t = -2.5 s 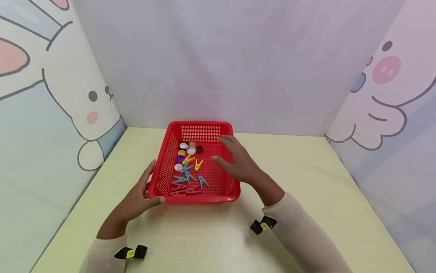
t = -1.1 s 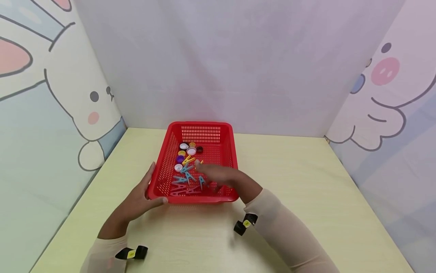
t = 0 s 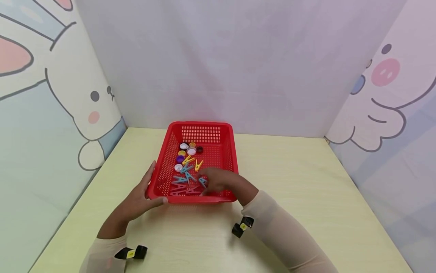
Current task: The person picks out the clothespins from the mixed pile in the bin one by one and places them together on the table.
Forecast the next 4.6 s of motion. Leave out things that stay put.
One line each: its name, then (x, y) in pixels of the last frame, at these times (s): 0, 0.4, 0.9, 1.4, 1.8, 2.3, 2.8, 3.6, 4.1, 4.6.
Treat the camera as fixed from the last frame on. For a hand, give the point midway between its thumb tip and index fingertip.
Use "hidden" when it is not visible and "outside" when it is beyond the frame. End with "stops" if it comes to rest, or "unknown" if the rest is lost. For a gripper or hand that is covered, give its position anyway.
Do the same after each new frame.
blue clothespin: (202, 182) (204, 182) (199, 177) (198, 173) (207, 193) stops
right hand: (198, 190) (198, 190) (198, 184) (199, 175) (202, 173) (203, 186) (197, 190) (197, 192) (196, 184) (196, 180)

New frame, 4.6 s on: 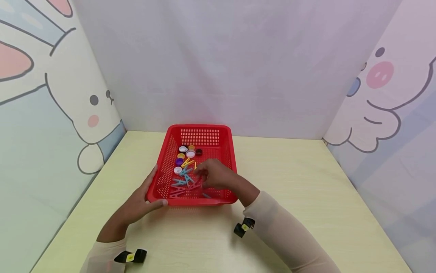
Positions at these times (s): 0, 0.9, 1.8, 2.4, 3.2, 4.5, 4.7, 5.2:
pink clothespin: (196, 185) (198, 181) (211, 176) (233, 169) (249, 166) (245, 172) stops
right hand: (195, 183) (201, 185) (218, 178) (234, 167) (250, 163) (245, 169) stops

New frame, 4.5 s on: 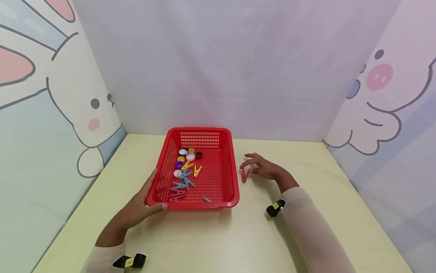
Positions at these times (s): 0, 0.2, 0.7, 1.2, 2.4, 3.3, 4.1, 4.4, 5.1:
right hand: (245, 172) (245, 171) (247, 169) (247, 177) (246, 177) (245, 174) (247, 172) (247, 165) (220, 146)

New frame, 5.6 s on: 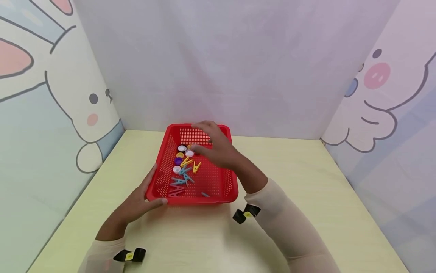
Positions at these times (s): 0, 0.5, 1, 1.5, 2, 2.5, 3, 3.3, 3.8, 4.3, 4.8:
right hand: (189, 138) (175, 150) (168, 168) (170, 180) (175, 193) stops

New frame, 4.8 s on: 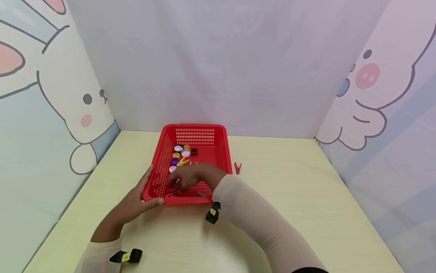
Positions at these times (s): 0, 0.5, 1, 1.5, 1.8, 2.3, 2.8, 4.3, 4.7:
pink clothespin: (173, 188) (173, 187) (172, 180) (174, 177) (176, 174) (180, 172) (187, 172) (226, 161) (235, 165)
right hand: (171, 194) (171, 193) (169, 187) (169, 177) (169, 177) (175, 173) (183, 172) (226, 158) (235, 158)

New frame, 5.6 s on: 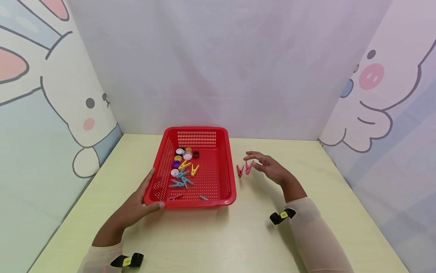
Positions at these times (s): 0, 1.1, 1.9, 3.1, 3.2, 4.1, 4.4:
right hand: (248, 164) (250, 168) (251, 166) (250, 174) stops

